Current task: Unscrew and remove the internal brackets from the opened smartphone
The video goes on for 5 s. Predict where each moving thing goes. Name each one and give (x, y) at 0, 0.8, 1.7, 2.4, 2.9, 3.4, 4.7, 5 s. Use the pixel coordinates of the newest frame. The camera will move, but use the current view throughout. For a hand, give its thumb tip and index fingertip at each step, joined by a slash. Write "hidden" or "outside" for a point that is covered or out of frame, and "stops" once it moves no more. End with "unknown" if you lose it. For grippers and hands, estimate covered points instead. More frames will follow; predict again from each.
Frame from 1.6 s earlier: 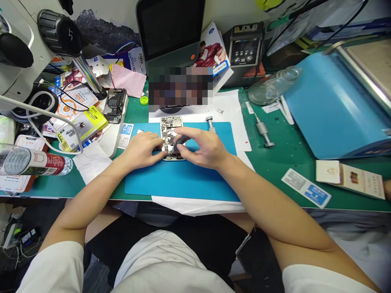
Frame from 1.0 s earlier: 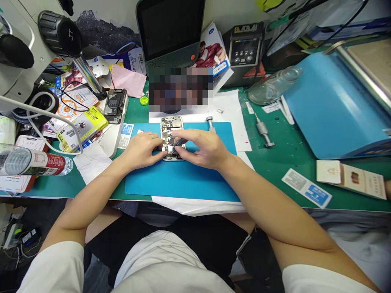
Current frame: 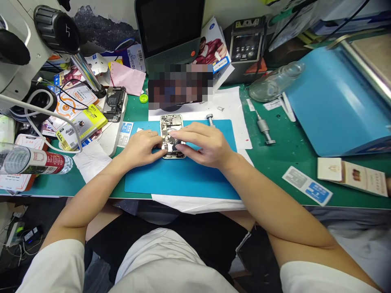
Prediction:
dark gray precision screwdriver: (174, 141) (173, 142) (173, 143) (172, 143) (168, 147) (167, 148) (186, 126) (187, 126)
left hand: (166, 149)/(159, 149) (166, 149)/(159, 149) (166, 149)/(159, 150) (166, 147)/(159, 149) (154, 132)/(157, 140) (156, 133)/(157, 143) (164, 139)/(165, 138) (164, 139)/(163, 139)
right hand: (177, 146)/(167, 135) (175, 149)/(165, 138) (176, 148)/(165, 140) (176, 148)/(163, 140) (168, 153)/(165, 147) (163, 153)/(162, 149) (184, 132)/(191, 115) (185, 131)/(192, 114)

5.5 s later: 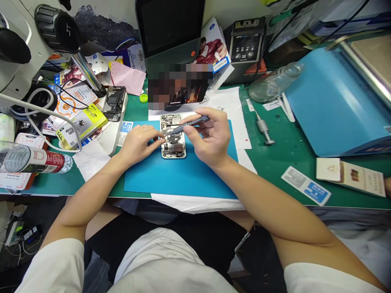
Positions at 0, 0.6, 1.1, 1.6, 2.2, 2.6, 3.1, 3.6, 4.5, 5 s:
dark gray precision screwdriver: (188, 125) (188, 125) (183, 127) (185, 129) (171, 140) (170, 139) (167, 141) stops
left hand: (165, 140)/(163, 139) (163, 139)/(162, 140) (167, 142)/(164, 141) (167, 158)/(153, 157) (168, 159)/(152, 158) stops
right hand: (186, 130)/(193, 114) (185, 130)/(193, 113) (178, 136)/(185, 112) (181, 137)/(192, 112) (169, 147)/(167, 130) (170, 146)/(165, 129) (169, 147)/(164, 133) (169, 148)/(162, 138) (170, 144)/(162, 135) (168, 145)/(160, 139)

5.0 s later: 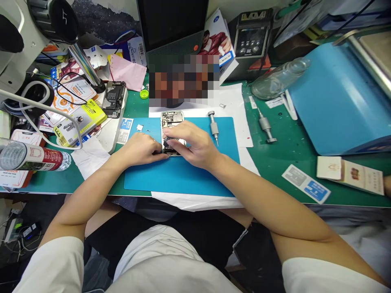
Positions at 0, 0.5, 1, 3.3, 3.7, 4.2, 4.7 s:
dark gray precision screwdriver: (167, 141) (171, 141) (216, 114) (207, 136) stops
silver precision screwdriver: (213, 126) (213, 126) hidden (207, 125) (221, 121) (219, 115) (180, 132)
left hand: (167, 156)/(152, 158) (167, 155)/(151, 157) (167, 155)/(150, 156) (193, 245)/(225, 227) (163, 175)/(167, 156) (166, 176)/(166, 153) (163, 175)/(165, 156)
right hand: (169, 142)/(161, 136) (168, 143)/(159, 135) (198, 111)/(193, 99) (207, 114)/(202, 109) (227, 116)/(223, 108) (209, 123)/(227, 94) (175, 141)/(184, 121)

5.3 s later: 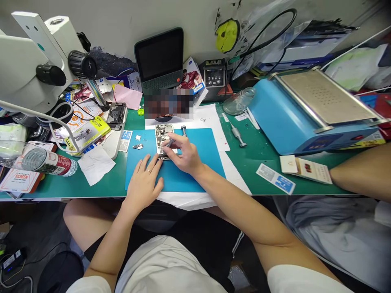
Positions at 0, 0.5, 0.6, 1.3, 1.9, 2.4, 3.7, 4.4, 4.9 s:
right hand: (164, 150)/(167, 135) (162, 154)/(162, 140) (163, 153)/(161, 142) (165, 153)/(160, 143) (166, 150)/(161, 138) (163, 153)/(161, 137) (169, 151)/(163, 136) (166, 149)/(168, 131) (165, 150)/(168, 133)

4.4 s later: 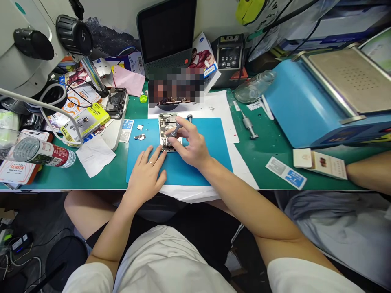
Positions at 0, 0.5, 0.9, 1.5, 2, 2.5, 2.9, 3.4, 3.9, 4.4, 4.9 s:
dark gray precision screwdriver: (190, 120) (190, 120) (190, 120) (190, 120) (190, 120) (190, 120) (190, 120) (190, 120) (195, 129) (196, 117) (195, 126)
silver precision screwdriver: (174, 133) (174, 133) (174, 134) (180, 130) (181, 129) (181, 128) (209, 118) (201, 130) (201, 127) (202, 124) (202, 121)
left hand: (164, 169)/(166, 151) (163, 169)/(167, 151) (164, 168)/(165, 149) (163, 163)/(156, 145) (165, 165)/(155, 147) (165, 165)/(155, 147) (166, 167)/(158, 148) (165, 167)/(162, 149) (165, 166)/(162, 149) (165, 167)/(162, 149) (172, 170)/(168, 153)
right hand: (171, 140)/(174, 119) (170, 141)/(173, 122) (169, 142)/(173, 124) (173, 139)/(179, 121) (174, 138)/(179, 119) (175, 138)/(180, 118) (199, 122)/(197, 117) (207, 133)/(193, 130) (187, 122)/(193, 123) (193, 117)/(190, 100) (181, 136)/(181, 121)

